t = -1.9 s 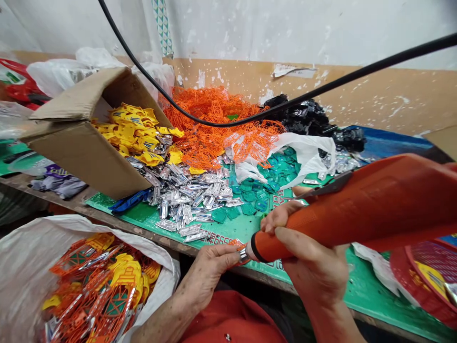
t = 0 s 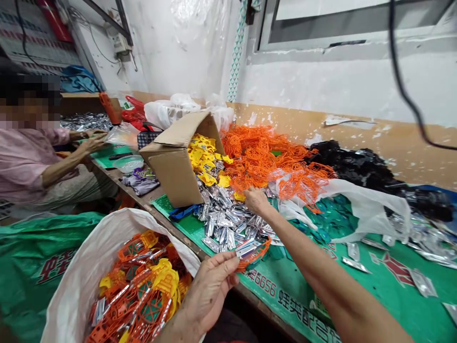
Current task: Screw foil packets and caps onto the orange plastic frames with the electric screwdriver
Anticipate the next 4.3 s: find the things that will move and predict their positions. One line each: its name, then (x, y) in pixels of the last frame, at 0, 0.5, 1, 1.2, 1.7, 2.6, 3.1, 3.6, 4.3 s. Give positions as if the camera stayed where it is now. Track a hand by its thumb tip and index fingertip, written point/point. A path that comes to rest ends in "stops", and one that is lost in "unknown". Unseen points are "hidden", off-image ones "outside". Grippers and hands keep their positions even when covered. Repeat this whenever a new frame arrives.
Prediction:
orange electric screwdriver: outside outside (452, 272) stops
orange plastic frame with silver piece: (253, 253) (248, 254) (263, 278) (275, 284) (288, 288) (289, 283) (307, 294) (285, 275) (282, 275)
yellow plastic cap: (239, 196) (237, 196) (265, 209) (287, 264) (296, 270) (314, 282) (329, 307) (328, 306) (325, 305)
left hand: (241, 258)/(240, 256) (234, 251)/(235, 257) (245, 255)/(243, 263) (257, 257)/(254, 261) (283, 284)/(273, 249) (279, 296)/(299, 268) (290, 300)/(312, 285) (305, 317)/(321, 295) (311, 320)/(318, 295)
right hand: (242, 200)/(243, 194) (236, 200)/(238, 195) (265, 197)/(260, 197) (283, 236)/(276, 236) (301, 251)/(291, 250) (319, 302)/(303, 255) outside/(323, 279) outside/(320, 277) (323, 340)/(317, 277)

